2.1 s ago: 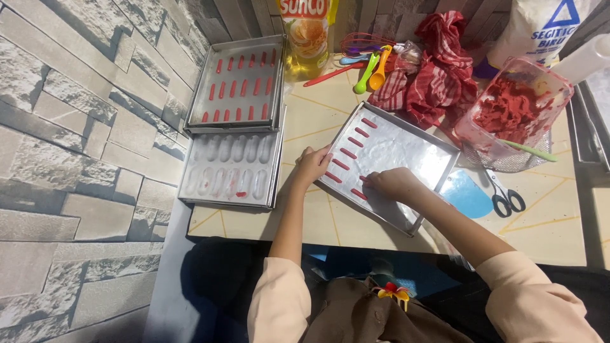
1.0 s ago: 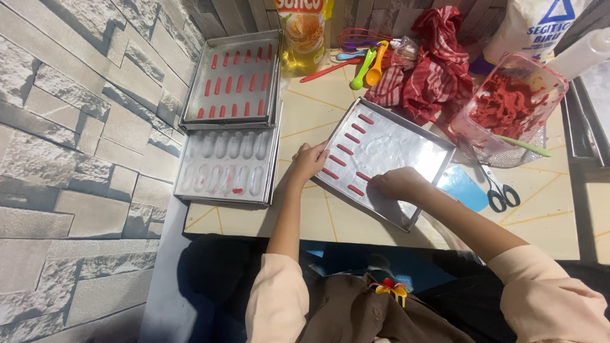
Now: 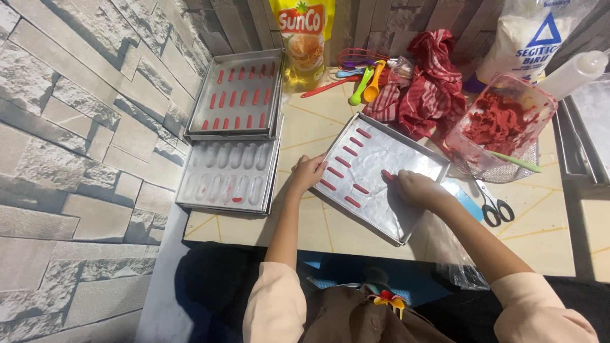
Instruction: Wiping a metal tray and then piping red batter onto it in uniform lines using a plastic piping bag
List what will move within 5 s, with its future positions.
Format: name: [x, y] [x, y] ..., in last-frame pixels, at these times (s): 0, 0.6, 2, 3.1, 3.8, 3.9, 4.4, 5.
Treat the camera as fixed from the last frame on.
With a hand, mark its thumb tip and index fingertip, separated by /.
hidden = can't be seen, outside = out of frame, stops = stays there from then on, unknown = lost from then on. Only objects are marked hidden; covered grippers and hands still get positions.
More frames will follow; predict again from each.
metal baking tray with a few red batter lines: [377, 175] [363, 183] [362, 174] stops
clear plastic piping bag with red batter: [425, 219] [419, 214] [369, 205] [373, 222] [371, 214] stops
blue plastic dough scraper: [463, 199] [463, 199] [398, 170] [373, 192] [381, 183] [379, 183] [373, 182] hidden
left hand: [327, 164]/[327, 155] [325, 153]/[328, 148] [382, 209]/[382, 202] [384, 228]/[383, 223] [375, 228]/[371, 221] [377, 227]/[373, 219] [383, 227]/[375, 211] [379, 228]/[381, 220]
right hand: [404, 186]/[399, 173] [409, 171]/[405, 173] [393, 180]/[400, 158] [387, 200]/[374, 187] [392, 194]/[385, 180] [389, 200]/[377, 186] [381, 195]/[375, 182] [456, 197]/[441, 179]

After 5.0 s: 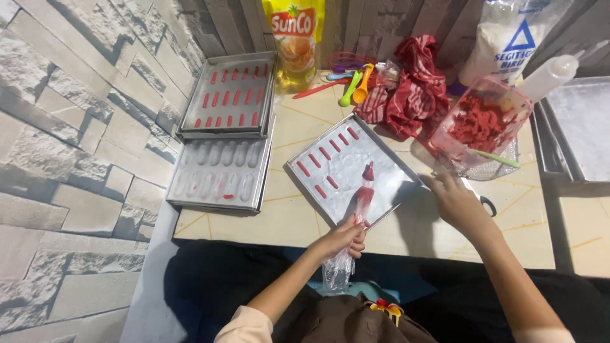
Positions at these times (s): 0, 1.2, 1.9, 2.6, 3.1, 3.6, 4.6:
metal baking tray with a few red batter lines: [351, 171] [335, 165] [353, 166] [353, 171] stops
clear plastic piping bag with red batter: [358, 210] [384, 202] [398, 207] [361, 179] [358, 181] [419, 192] [424, 193]
left hand: [364, 224]/[367, 217] [321, 219]/[324, 208] [340, 206]/[346, 195] [300, 166]/[304, 155] stops
right hand: [439, 194]/[424, 177] [385, 167]/[376, 168] [395, 171]/[383, 172] [354, 184]/[362, 180] [352, 181]/[354, 173] [342, 180]/[348, 175] [348, 181]/[352, 180]

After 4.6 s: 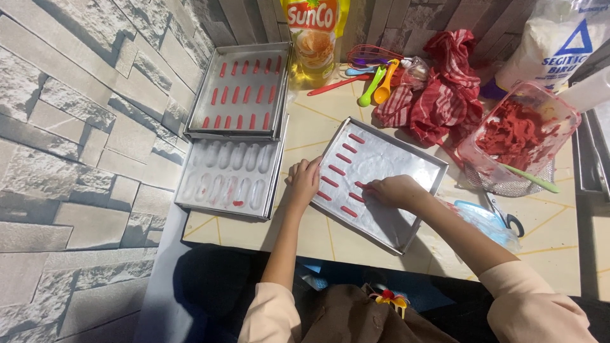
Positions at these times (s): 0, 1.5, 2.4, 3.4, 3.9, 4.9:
clear plastic piping bag with red batter: [453, 209] [464, 199] [450, 187] [449, 186] [452, 187] [473, 190]
right hand: [369, 190]/[373, 188] [391, 176]/[399, 179] [372, 173]/[377, 168] [375, 175]/[375, 171] [376, 178]/[381, 175] [404, 175]/[405, 168]

